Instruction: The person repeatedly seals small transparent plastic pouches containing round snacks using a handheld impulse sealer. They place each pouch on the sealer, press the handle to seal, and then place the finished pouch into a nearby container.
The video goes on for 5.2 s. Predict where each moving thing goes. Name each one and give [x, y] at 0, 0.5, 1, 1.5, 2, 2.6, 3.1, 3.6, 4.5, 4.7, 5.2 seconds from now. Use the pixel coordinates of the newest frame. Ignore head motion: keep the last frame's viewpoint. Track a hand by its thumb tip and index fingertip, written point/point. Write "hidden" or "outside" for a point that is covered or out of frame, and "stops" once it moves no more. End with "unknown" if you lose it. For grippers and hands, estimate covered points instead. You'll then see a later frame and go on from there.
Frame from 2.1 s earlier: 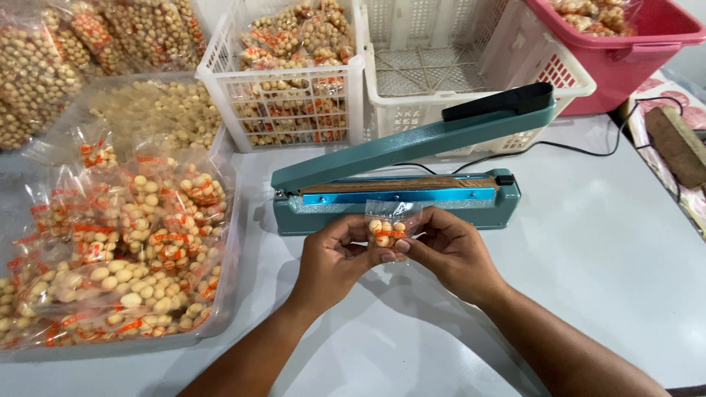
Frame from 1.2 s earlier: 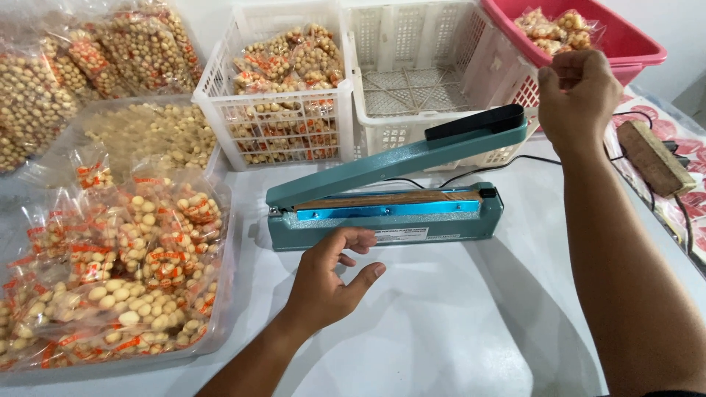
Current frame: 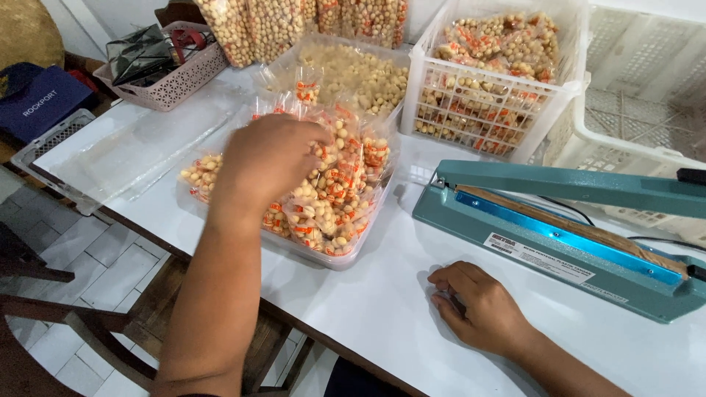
small clear pouch of round snacks: [342, 132] [349, 128] [374, 149] [572, 245] [561, 260] stops
left hand: [313, 160]/[331, 148] [319, 156]/[334, 159] [364, 124]/[368, 126] [588, 245]/[589, 214] [568, 283]/[570, 250] [555, 281]/[557, 243] [556, 287]/[559, 251] [566, 295]/[564, 253] [561, 290]/[559, 249] [561, 293]/[560, 254] [564, 279]/[561, 252]
right hand: [437, 300]/[431, 282] [437, 304]/[433, 284] [439, 301]/[436, 278] [544, 276]/[555, 253] [539, 290]/[561, 264] [557, 286]/[571, 262] [554, 291]/[567, 264] [559, 289]/[571, 267] stops

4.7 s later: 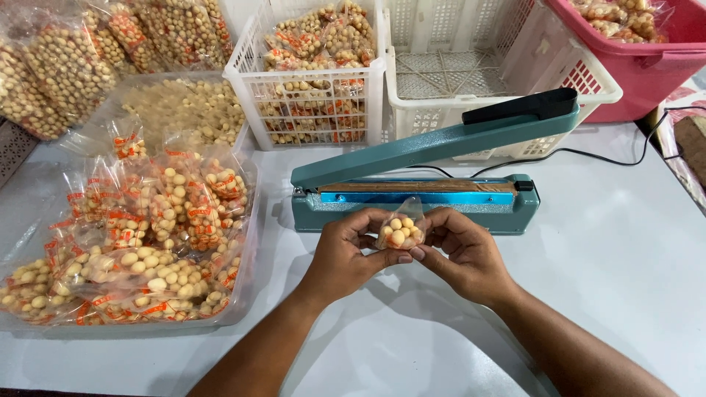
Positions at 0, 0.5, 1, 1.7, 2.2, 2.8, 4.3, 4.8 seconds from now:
small clear pouch of round snacks: [402, 229] [401, 228] [403, 235] [406, 237] [405, 242] [408, 234] [406, 246] [403, 245]
left hand: [411, 258]/[403, 222] [406, 246]/[402, 220] [413, 252]/[407, 228] [404, 239]/[401, 221] [402, 230]/[398, 221] [392, 224]/[391, 219] [401, 234]/[401, 230] [397, 231]/[397, 228]
right hand: [413, 250]/[416, 232] [412, 249]/[415, 233] [420, 245]/[421, 228] [429, 234]/[433, 232] [419, 242]/[418, 225] [436, 225]/[427, 222] [424, 237]/[427, 237] [422, 242]/[426, 232]

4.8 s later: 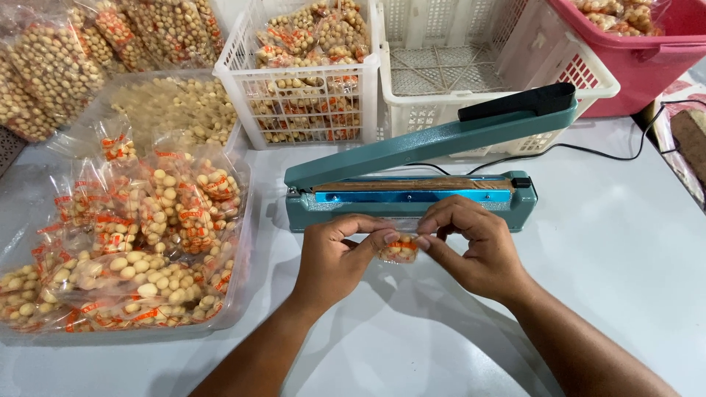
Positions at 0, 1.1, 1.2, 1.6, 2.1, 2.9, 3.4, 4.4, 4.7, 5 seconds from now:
left hand: [393, 230]/[393, 227] [385, 226]/[389, 237] [384, 225]/[390, 238] [383, 224]/[386, 239] [379, 222]/[383, 237] [390, 237]/[388, 234] [411, 256]/[406, 227] [377, 216]/[394, 232] [373, 208]/[388, 222] [378, 209]/[390, 222]
right hand: [419, 241]/[422, 231] [428, 224]/[426, 240] [427, 223]/[425, 241] [428, 220]/[425, 238] [432, 220]/[430, 237] [414, 258]/[417, 226] [414, 242]/[417, 244] [433, 215]/[417, 241] [421, 212]/[411, 237] [435, 205]/[420, 230]

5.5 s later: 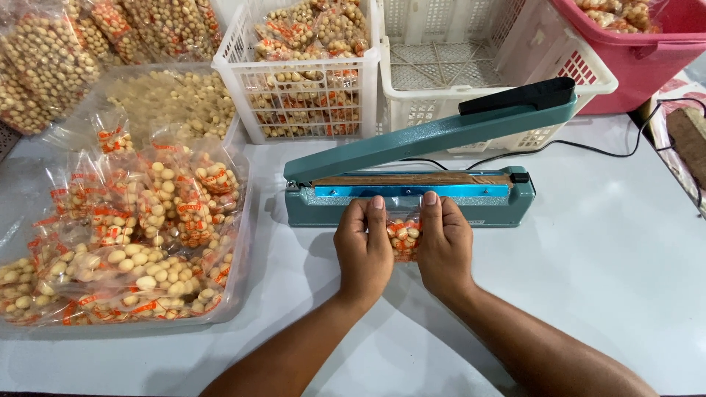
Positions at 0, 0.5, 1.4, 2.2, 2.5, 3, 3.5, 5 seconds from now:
small clear pouch of round snacks: [404, 235] [394, 230] [393, 221] [395, 216] [389, 206] stops
left hand: [376, 202]/[384, 217] [367, 196]/[375, 211] [373, 200]/[378, 203] [401, 215]/[391, 215] [392, 207]/[388, 207] [390, 198]/[387, 202] [391, 194]/[387, 204] [386, 196]/[352, 219]
right hand: [435, 193]/[418, 221] [421, 202]/[411, 219] [421, 196]/[410, 214] [458, 184]/[456, 190] [500, 162]/[510, 158] [486, 126]/[510, 69] [474, 155]/[496, 98] [471, 171]/[496, 112]

